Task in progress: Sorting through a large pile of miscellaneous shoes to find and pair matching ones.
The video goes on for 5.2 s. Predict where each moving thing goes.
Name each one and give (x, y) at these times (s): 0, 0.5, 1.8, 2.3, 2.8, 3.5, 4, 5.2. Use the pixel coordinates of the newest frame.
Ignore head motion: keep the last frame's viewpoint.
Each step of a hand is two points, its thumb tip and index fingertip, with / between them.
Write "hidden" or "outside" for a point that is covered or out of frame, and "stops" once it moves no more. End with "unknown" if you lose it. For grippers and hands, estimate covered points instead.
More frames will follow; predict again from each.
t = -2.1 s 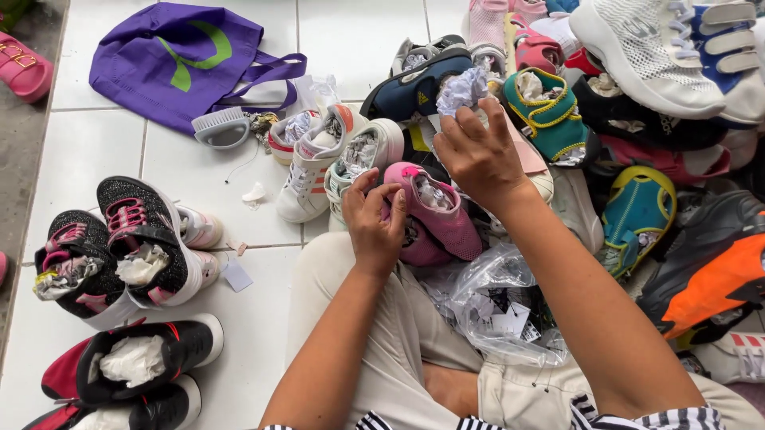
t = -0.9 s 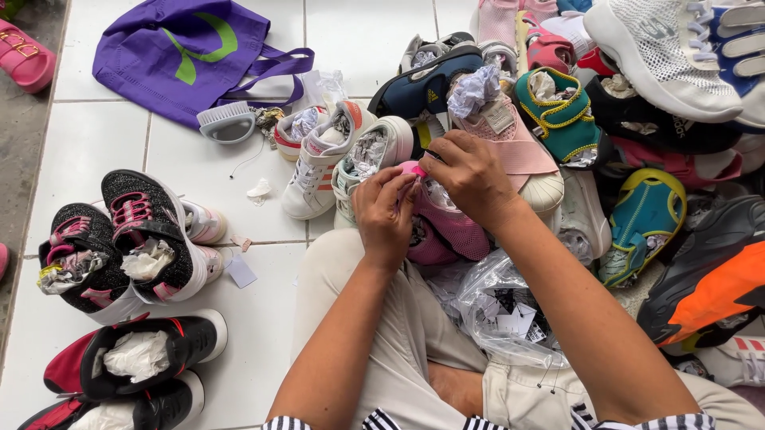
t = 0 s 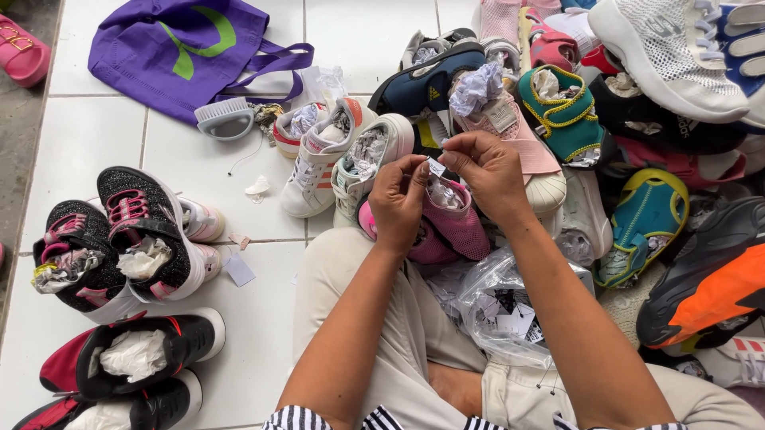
pink mesh slip-on shoe: (454, 217) (454, 217) (453, 228) (451, 229) (449, 234) (436, 200) (459, 190) (357, 232)
pink mesh slip-on shoe: (424, 245) (424, 245) (424, 245) (424, 245) (424, 245) (409, 238) (422, 246) (329, 306)
left hand: (427, 163)/(423, 160) (423, 162)/(419, 165) (430, 176)/(418, 160) (427, 172)/(424, 176) (418, 175)/(420, 181) (390, 214)/(364, 187) (392, 217)/(390, 200) (339, 312)/(302, 300)
right hand: (440, 153)/(445, 143) (428, 156)/(427, 154) (436, 163)/(436, 165) (432, 164)/(433, 167) (424, 170)/(427, 172) (440, 228)/(456, 204) (458, 219)/(478, 207) (396, 236)/(388, 244)

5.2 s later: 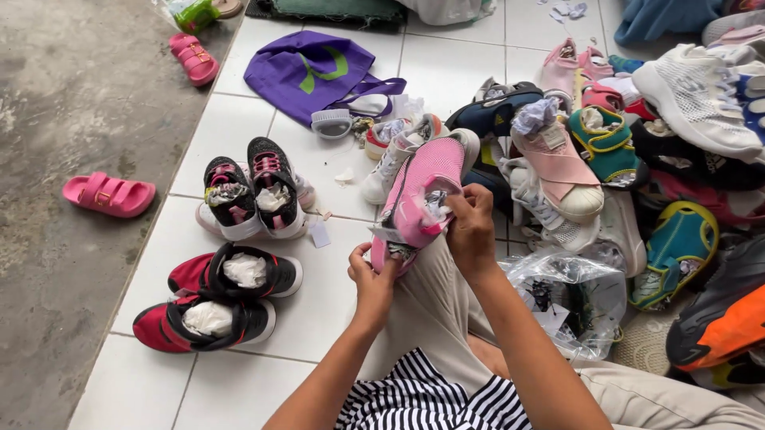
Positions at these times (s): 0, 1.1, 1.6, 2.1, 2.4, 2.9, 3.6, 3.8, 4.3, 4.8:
pink mesh slip-on shoe: (428, 186) (423, 218) (420, 215) (402, 189) (309, 112) (278, 153) (290, 152) stops
pink mesh slip-on shoe: (392, 248) (483, 250) (464, 248) (450, 198) (345, 63) (287, 118) (304, 123) stops
left hand: (398, 255)/(369, 248) (371, 254)/(352, 221) (386, 260)/(379, 238) (369, 240)/(366, 224) (327, 154)/(314, 159) (307, 158)/(288, 171) (353, 175)/(345, 166) (399, 172)/(395, 157) (472, 182)/(454, 147) (494, 191)/(486, 165)
right hand: (454, 200)/(447, 204) (409, 271)/(428, 239) (406, 295)/(414, 259) (422, 265)/(430, 247) (367, 128)/(369, 125) (322, 133)/(318, 134) (357, 181)/(350, 167) (397, 178)/(393, 165) (553, 223)/(559, 211) (539, 205)/(589, 173)

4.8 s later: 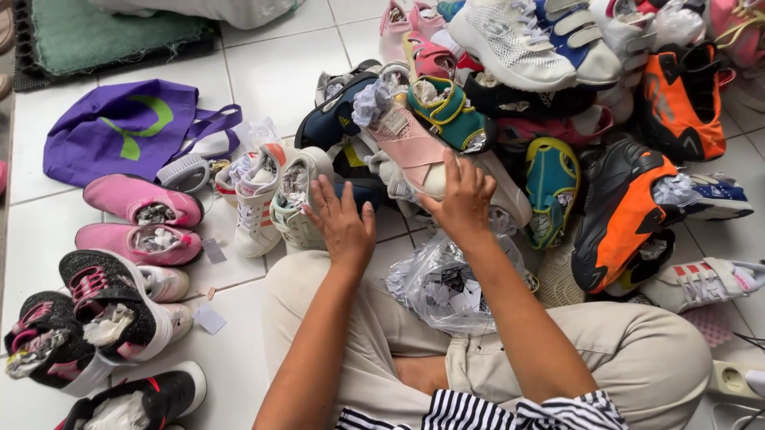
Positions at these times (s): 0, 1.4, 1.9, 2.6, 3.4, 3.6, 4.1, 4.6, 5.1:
pale pink cross-strap shoe: (412, 146) (375, 156) (377, 141) (369, 140) (358, 126) stops
white mesh sneaker: (394, 177) (454, 196) (481, 197) (445, 170) (312, 204) (299, 209) (306, 207) (307, 207) (312, 203)
crumpled pale blue paper wad: (373, 102) (373, 102) (373, 102) (373, 102) (373, 102) (337, 160) (330, 146) (451, 55) (438, 60)
coral pink sandal with cream sole: (430, 57) (430, 57) (430, 57) (430, 57) (430, 57) (430, 57) (430, 57) (419, 70) (417, 66)
left hand: (368, 206)/(348, 183) (382, 202)/(353, 192) (376, 196)/(347, 174) (382, 197)/(344, 176) (284, 210)/(287, 198) (270, 206)/(259, 194) (279, 202)/(265, 189) (286, 201)/(268, 190) (290, 197)/(273, 185)
right hand: (419, 201)/(448, 154) (485, 206)/(498, 196) (523, 204)/(533, 190) (490, 208)/(499, 199) (400, 181)/(398, 176) (345, 152)/(345, 158) (337, 151)/(337, 141) (441, 66)/(440, 69) (423, 98)/(432, 80)

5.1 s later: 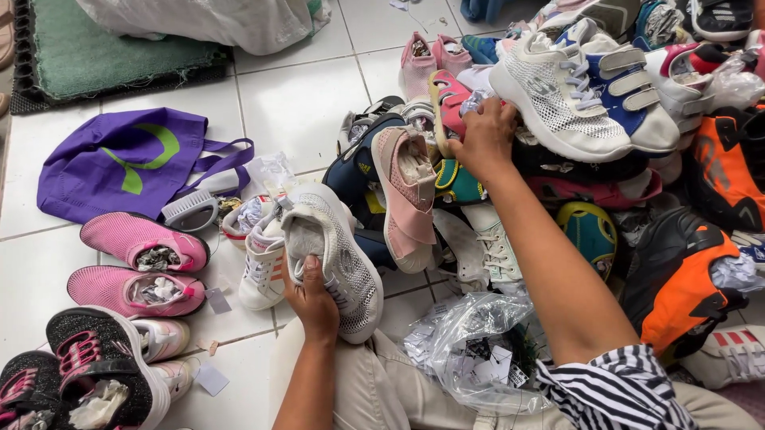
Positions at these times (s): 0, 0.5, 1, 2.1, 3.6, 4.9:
white mesh sneaker: (335, 260) (341, 259) (363, 226) (357, 258) (397, 174) (397, 174)
crumpled pale blue paper wad: (473, 104) hidden hidden (475, 129) hidden hidden
coral pink sandal with cream sole: (449, 107) (446, 110) (446, 104) (448, 123) hidden hidden
white sneaker with mint trim: (325, 257) (325, 257) (325, 257) (325, 257) (325, 257) (404, 271)
left hand: (312, 257)/(293, 239) (324, 256)/(300, 236) (356, 233)/(330, 211) (337, 259)/(318, 241) (357, 221)/(319, 196) (418, 301)/(455, 291)
right hand: (455, 142)/(465, 123) (446, 133)/(465, 112) (451, 141)/(462, 116) (415, 252)/(436, 205) (493, 241)/(512, 212) (572, 304)/(572, 284)

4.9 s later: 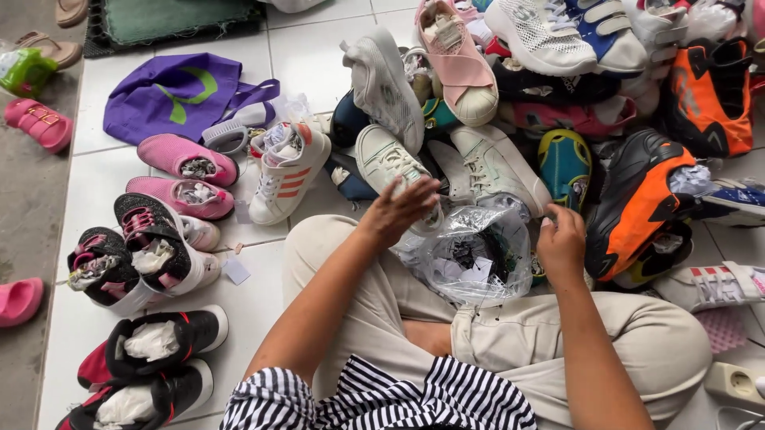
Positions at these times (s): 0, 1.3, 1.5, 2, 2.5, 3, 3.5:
white sneaker with mint trim: (500, 171) (509, 166) (522, 174) (523, 182) (531, 184) (526, 187) (544, 196)
left hand: (409, 208)/(440, 196) (446, 255)/(464, 243) (445, 253)/(462, 242) (431, 203)/(398, 187) (414, 207)/(380, 187) (386, 208)/(364, 179) (385, 205)/(369, 181)
right hand: (548, 221)/(550, 205) (539, 194)/(553, 193) (568, 194)/(561, 203) (568, 191)/(558, 196) (563, 205)/(574, 198) (557, 215)/(568, 207) (580, 227)/(573, 204)

